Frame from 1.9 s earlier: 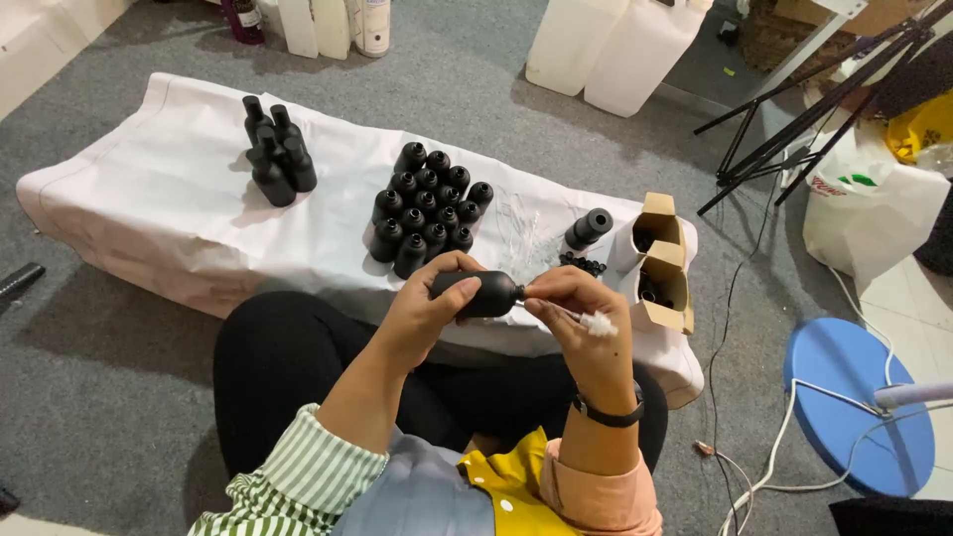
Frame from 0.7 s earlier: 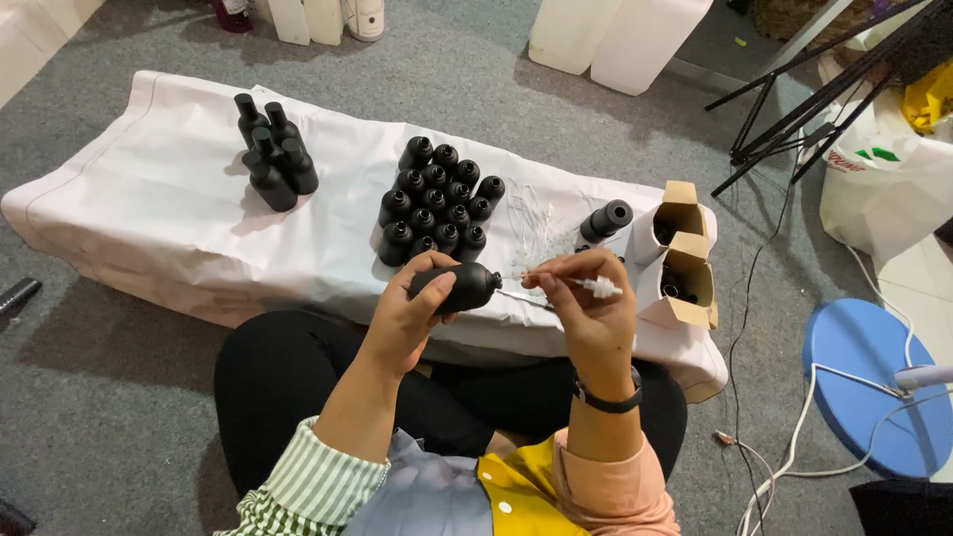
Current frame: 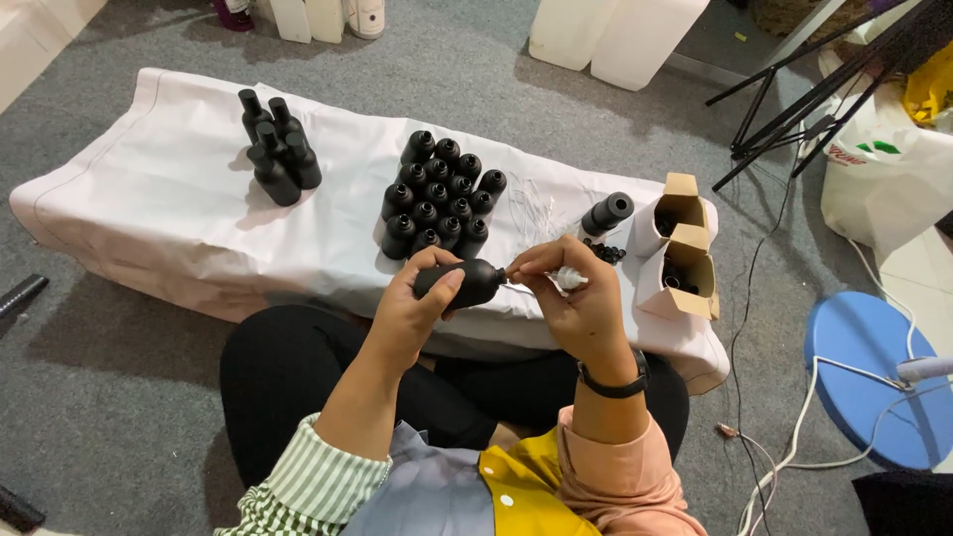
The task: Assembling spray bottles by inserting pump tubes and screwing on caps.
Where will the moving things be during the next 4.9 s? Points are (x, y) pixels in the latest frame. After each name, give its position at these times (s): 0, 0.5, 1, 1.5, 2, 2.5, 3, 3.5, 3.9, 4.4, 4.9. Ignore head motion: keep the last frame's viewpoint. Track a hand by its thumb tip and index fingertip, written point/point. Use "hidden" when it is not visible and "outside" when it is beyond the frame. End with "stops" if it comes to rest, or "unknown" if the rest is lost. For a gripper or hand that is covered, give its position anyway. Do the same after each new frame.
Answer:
matte black bottle: (459, 284) (451, 282) (446, 278) (448, 284) (455, 289) (465, 299) (472, 308) (477, 310) (476, 311) (477, 308) (497, 302)
white spray pump with dip tube: (566, 277) (531, 289) (524, 271) (519, 258) (508, 268) (511, 273) (513, 278) (511, 282) (511, 285) (511, 283) (511, 262)
left hand: (458, 274)/(458, 271) (450, 264)/(451, 275) (440, 262)/(442, 272) (442, 265)/(445, 278) (448, 267)/(452, 284) (451, 268)/(465, 296) (463, 272)/(485, 317) (469, 274)/(489, 320) (469, 278)/(488, 318) (469, 282)/(479, 307) (502, 297)/(502, 293)
right hand: (515, 270)/(524, 275) (494, 280)/(499, 272) (522, 269)/(512, 264) (518, 257)/(507, 247) (501, 270)/(494, 258) (499, 279)/(498, 261) (510, 277)/(510, 270) (511, 282)/(510, 282) (511, 283)/(512, 284) (500, 286)/(504, 269) (542, 277)/(499, 251)

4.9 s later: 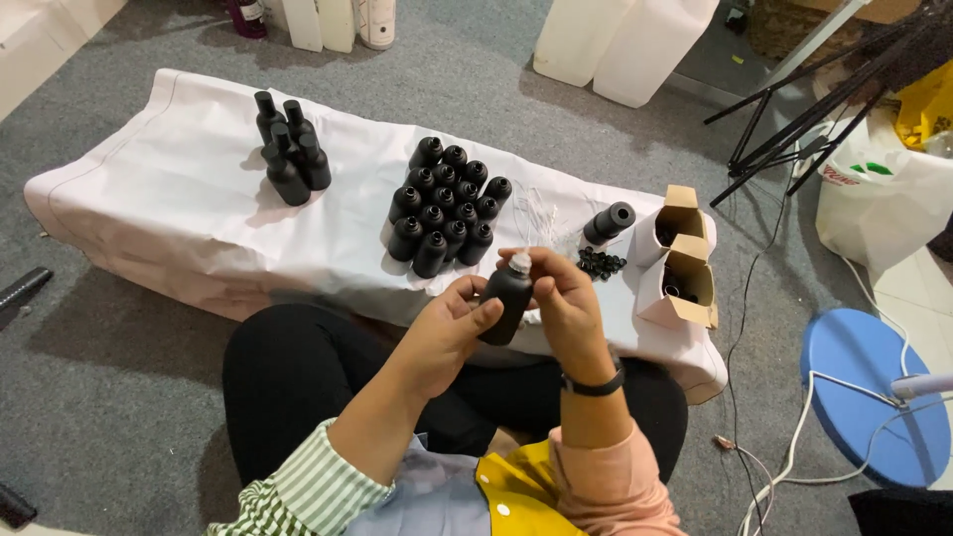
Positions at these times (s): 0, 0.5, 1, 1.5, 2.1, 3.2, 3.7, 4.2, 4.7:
matte black bottle: (505, 302) (519, 284) (522, 310) (524, 314) (535, 312) (540, 319) (536, 319) stops
white spray pump with dip tube: (520, 264) (535, 258) (521, 267) (526, 269) (538, 272) (544, 278) (541, 281) (538, 280) (541, 269)
left hand: (510, 297)/(509, 294) (512, 285)/(482, 243) (523, 247)/(523, 248) (535, 247)/(538, 251) (543, 259)/(541, 251) (540, 274)/(540, 267) (542, 273)/(548, 272) (536, 275)/(536, 258) (545, 269)/(536, 270)
right hand: (550, 277)/(507, 253) (516, 300)/(525, 259) (510, 324)/(533, 284) (531, 318)/(533, 291) (528, 323)/(547, 295) (533, 331)/(549, 310) (525, 335)/(551, 308) (524, 334)/(548, 313) (521, 322)/(542, 299)

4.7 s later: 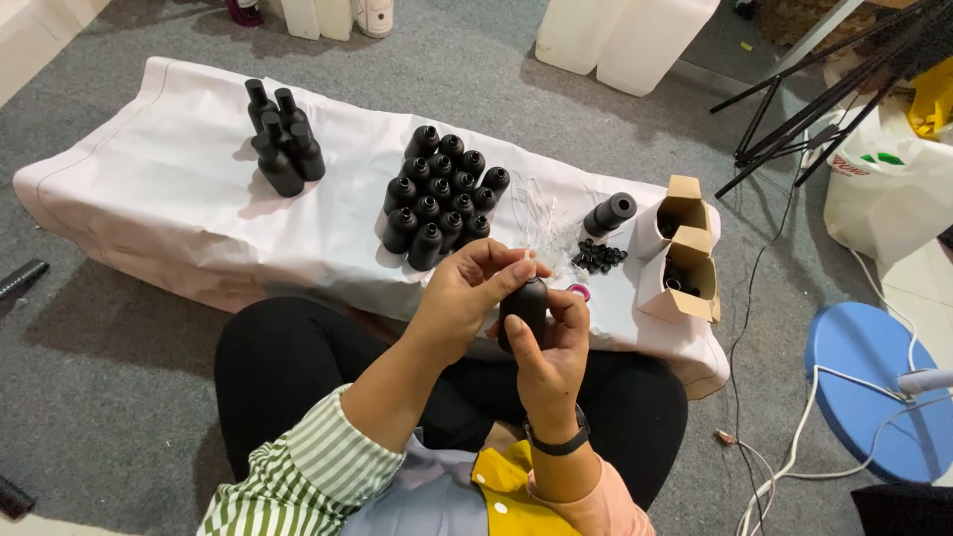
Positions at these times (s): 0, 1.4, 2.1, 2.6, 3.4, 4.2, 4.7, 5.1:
matte black bottle: (524, 311) (451, 263) (459, 252) (456, 257) (456, 268) (465, 288) (467, 307) (472, 315)
white spray pump with dip tube: (532, 265) (471, 220) (473, 214) (470, 219) (470, 226) (479, 243) (493, 273) (502, 289)
small black collar cap: hidden hidden hidden hidden hidden (608, 207) (568, 280) (533, 282)
left hand: (535, 265)/(527, 265) (447, 227)/(483, 216) (494, 250)/(473, 208) (489, 254)/(467, 214) (482, 253)/(467, 218) (485, 270)/(478, 239) (494, 301)/(492, 264) (500, 320)/(501, 282)
right hand: (512, 319)/(534, 296) (691, 198)/(696, 199) (668, 219)/(671, 223) (666, 218)/(668, 219) (678, 215)/(671, 212) (619, 216)/(614, 188) (587, 282)/(570, 283) (537, 290)/(555, 281)

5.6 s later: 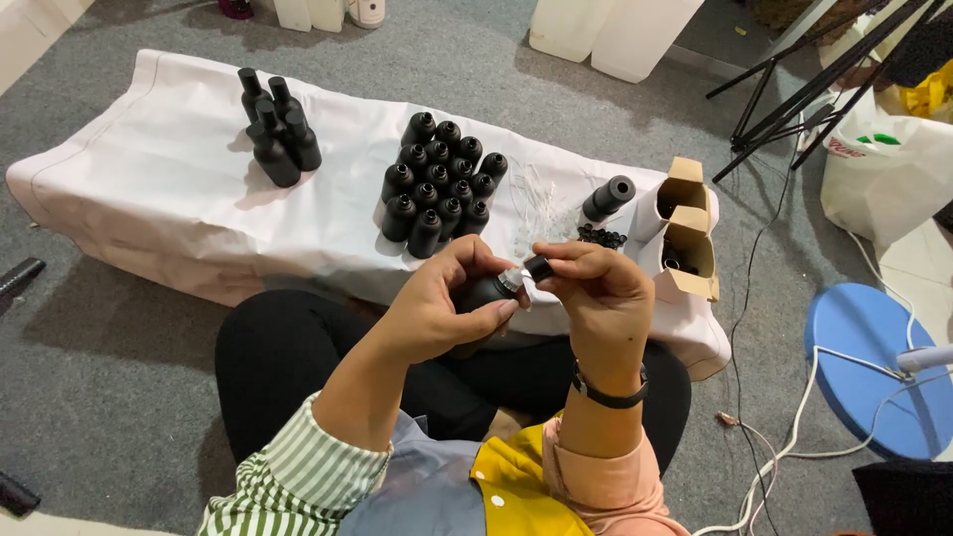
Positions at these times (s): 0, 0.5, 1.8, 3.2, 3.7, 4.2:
matte black bottle: (479, 304) (489, 308) (496, 269) (507, 301) (516, 315) (520, 303)
small black collar cap: (538, 268) (524, 279) (495, 220) (515, 247) (510, 258) (521, 249)
left hand: (512, 309)/(511, 276) (519, 317)/(515, 282) (487, 223)/(490, 226) (513, 227)/(532, 262) (499, 234)/(517, 273) (513, 234)/(520, 226)
right hand: (539, 273)/(553, 272) (540, 276)/(544, 270) (484, 285)/(497, 258) (519, 296)/(504, 275) (545, 297)/(485, 299) (535, 300)/(498, 278)

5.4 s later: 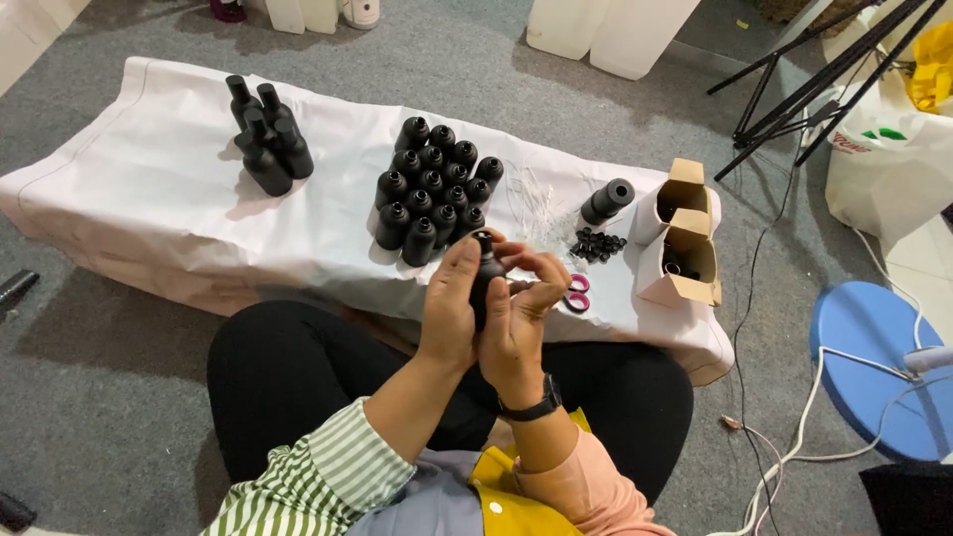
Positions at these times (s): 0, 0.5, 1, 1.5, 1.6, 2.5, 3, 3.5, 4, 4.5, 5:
matte black bottle: (487, 287) (442, 288) (443, 273) (469, 283) (470, 278) (467, 288) (476, 295) (472, 297) (468, 298) stops
small black collar cap: (482, 243) (447, 243) (454, 235) (499, 258) (503, 254) (509, 277) hidden hidden hidden hidden hidden
black cylindrical capping tool: (606, 201) (601, 206) (632, 153) (585, 227) (578, 234) (555, 278) (551, 287) (552, 300) (546, 304) (537, 315) (540, 312)
left hand: (476, 241)/(502, 238) (434, 240)/(459, 250) (449, 234)/(472, 234) (491, 312)/(490, 245) (491, 307)/(495, 245) (465, 314)/(501, 267) (478, 329)/(495, 274) (488, 333)/(491, 278) (496, 326)/(486, 275) (489, 332)/(480, 290) (493, 329)/(481, 284)
right hand: (502, 289)/(526, 261) (592, 229)/(599, 173) (656, 143)/(646, 157) (559, 260)/(577, 206) (564, 262)/(574, 209) (580, 284)/(553, 242) (576, 289)/(546, 254) (560, 314)/(545, 265) (547, 322)/(540, 273) (546, 342)/(530, 289) (546, 342)/(531, 285)

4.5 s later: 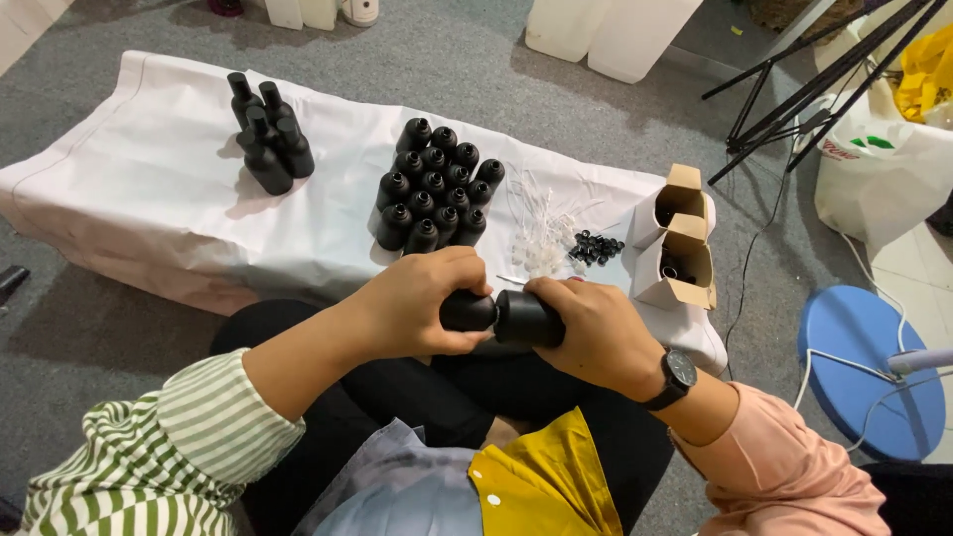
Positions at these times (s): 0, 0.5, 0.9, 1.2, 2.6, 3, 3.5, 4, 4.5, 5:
matte black bottle: (463, 311) (462, 306) (460, 316) (458, 315) (464, 307) (468, 308) (466, 308) (465, 305) (462, 304) (443, 274)
black cylindrical capping tool: (533, 319) (537, 317) (531, 325) (526, 325) (544, 302) (547, 306) (540, 312) (531, 317) (520, 338) (552, 297)
left hand: (486, 336)/(478, 295) (491, 334)/(480, 289) (483, 340)/(478, 298) (481, 341)/(476, 300) (478, 342)/(473, 304) (481, 350)/(480, 310) (473, 340)/(477, 299) (464, 327)/(476, 291) (442, 316)/(473, 285) (450, 312)/(461, 261)
right hand: (542, 345)/(526, 292) (542, 345)/(527, 289) (536, 351)/(521, 299) (526, 357)/(510, 302) (563, 304)/(551, 268) (561, 311)/(557, 274) (544, 330)/(549, 288) (531, 349)/(534, 306) (502, 385)/(494, 360) (556, 341)/(580, 278)

